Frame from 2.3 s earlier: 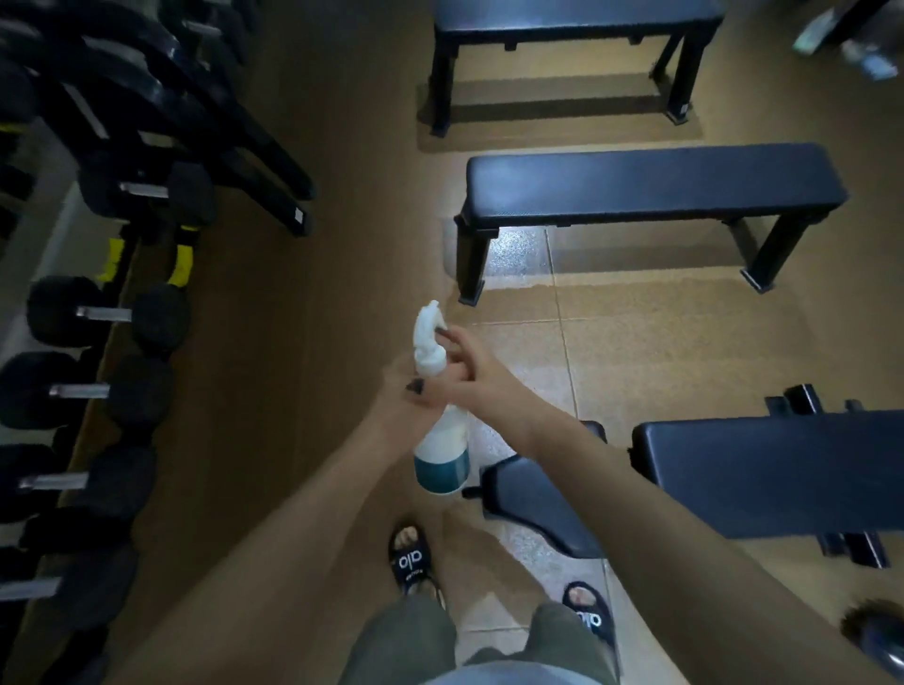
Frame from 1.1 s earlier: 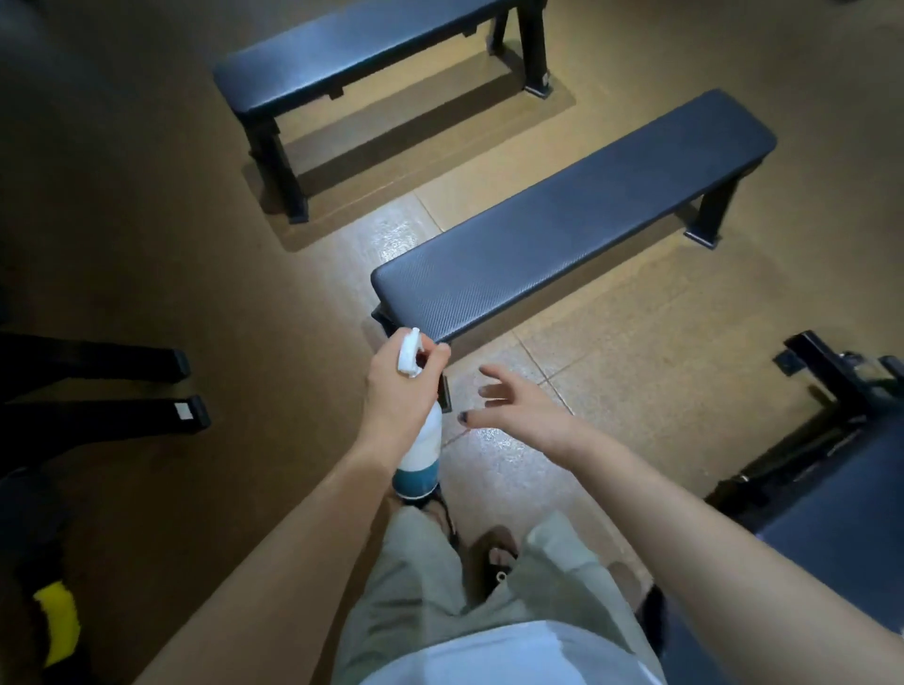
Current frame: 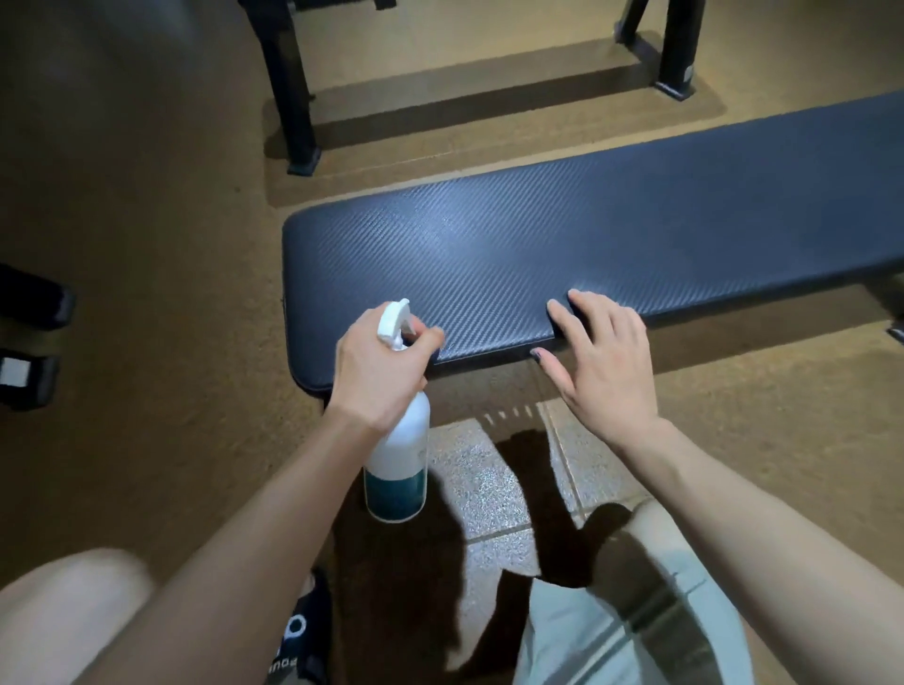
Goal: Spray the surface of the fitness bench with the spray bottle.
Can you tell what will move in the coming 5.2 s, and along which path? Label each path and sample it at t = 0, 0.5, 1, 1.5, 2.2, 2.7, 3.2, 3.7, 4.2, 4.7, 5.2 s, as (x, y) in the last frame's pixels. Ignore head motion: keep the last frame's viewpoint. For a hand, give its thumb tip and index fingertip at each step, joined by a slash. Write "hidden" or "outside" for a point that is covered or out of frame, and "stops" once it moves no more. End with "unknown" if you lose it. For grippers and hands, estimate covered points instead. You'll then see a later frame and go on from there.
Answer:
white spray bottle with teal label: (398, 428) (409, 454) (553, 436) (684, 376) (813, 306) outside outside outside outside hidden hidden
left hand: (433, 332)/(424, 343) (412, 345)/(406, 362) (584, 332)/(574, 344) (737, 281)/(726, 294) outside/(875, 231) outside outside outside outside unknown
right hand: (542, 344)/(563, 305) (552, 353)/(560, 303) (649, 355)/(668, 288) (758, 338)/(775, 273) (895, 319)/outside outside outside outside outside unknown

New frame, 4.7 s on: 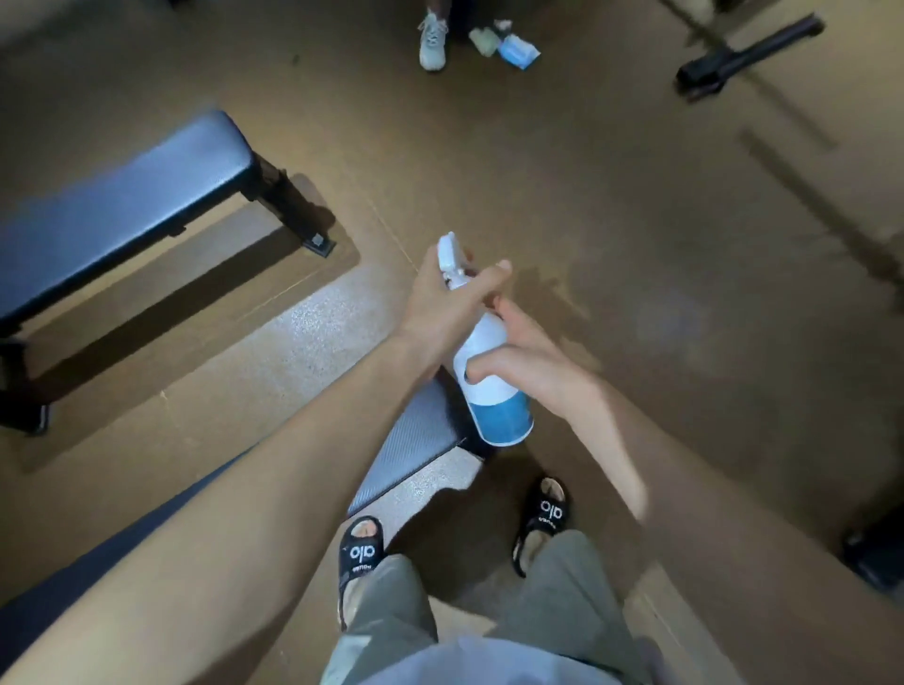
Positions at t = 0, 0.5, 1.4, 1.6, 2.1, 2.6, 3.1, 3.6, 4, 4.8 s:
white spray bottle with teal label: (483, 353) (495, 142) outside outside (263, 128) (275, 169) (264, 173) (234, 206) (194, 241) (158, 249)
left hand: (510, 263)/(480, 265) (536, 208)/(506, 151) outside (277, 19)/(241, 29) (172, 149)/(153, 159) (182, 171)/(176, 171) (185, 173)/(178, 173) (112, 212)/(111, 222) (108, 217)/(114, 228) (64, 244)/(63, 253)
right hand: (472, 375)/(462, 308) (497, 158)/(471, 116) outside outside (227, 121)/(227, 112) (242, 160)/(252, 152) (231, 166)/(238, 159) (201, 188)/(207, 182) (167, 220)/(168, 215) (124, 237)/(127, 229)

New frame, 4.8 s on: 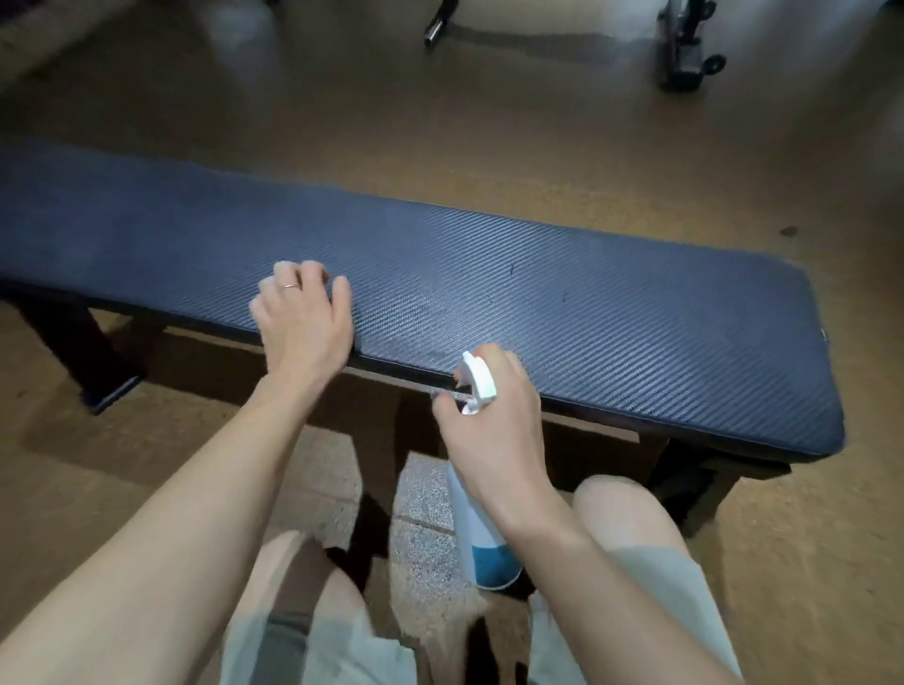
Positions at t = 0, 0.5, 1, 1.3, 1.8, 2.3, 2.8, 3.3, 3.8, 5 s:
white spray bottle with teal label: (480, 487) (388, 441) (197, 434) (66, 408) (13, 364) (8, 324) outside hidden hidden hidden
left hand: (331, 281)/(316, 287) (304, 290)/(298, 294) (139, 258)/(140, 272) (30, 248)/(15, 248) outside/(9, 245) outside outside outside unknown
right hand: (441, 389)/(463, 383) (348, 359)/(367, 359) (197, 348)/(196, 349) (72, 328)/(59, 316) outside outside outside unknown

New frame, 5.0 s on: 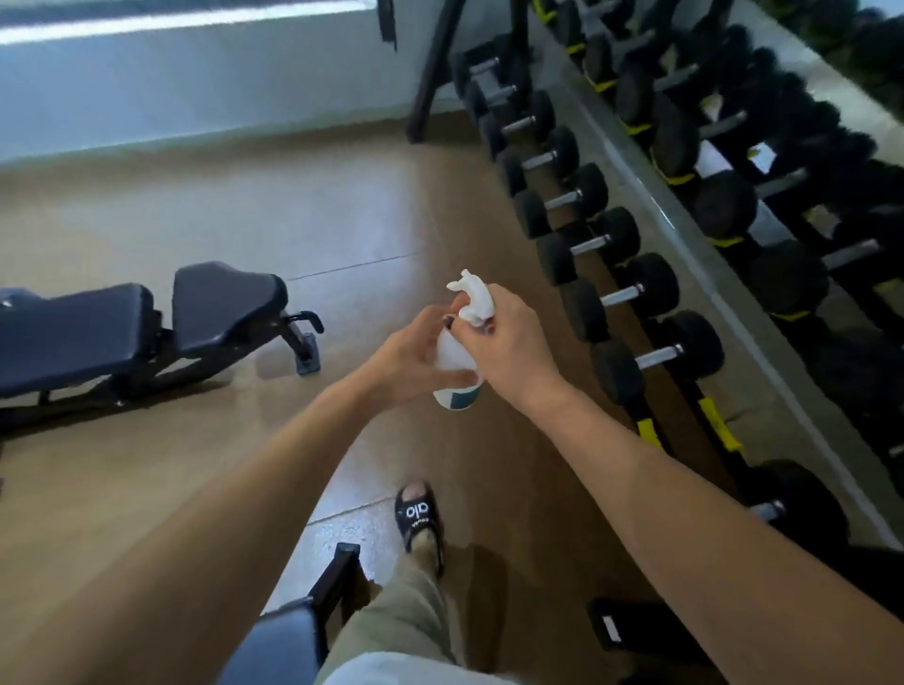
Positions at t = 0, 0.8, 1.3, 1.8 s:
white spray bottle with teal label: (459, 352) (284, 67) (109, 16) outside
left hand: (482, 374)/(462, 319) (259, 101)/(259, 106) (98, 61)/(98, 64) outside
right hand: (451, 318)/(458, 301) (265, 51)/(268, 52) (90, 5)/(91, 7) outside

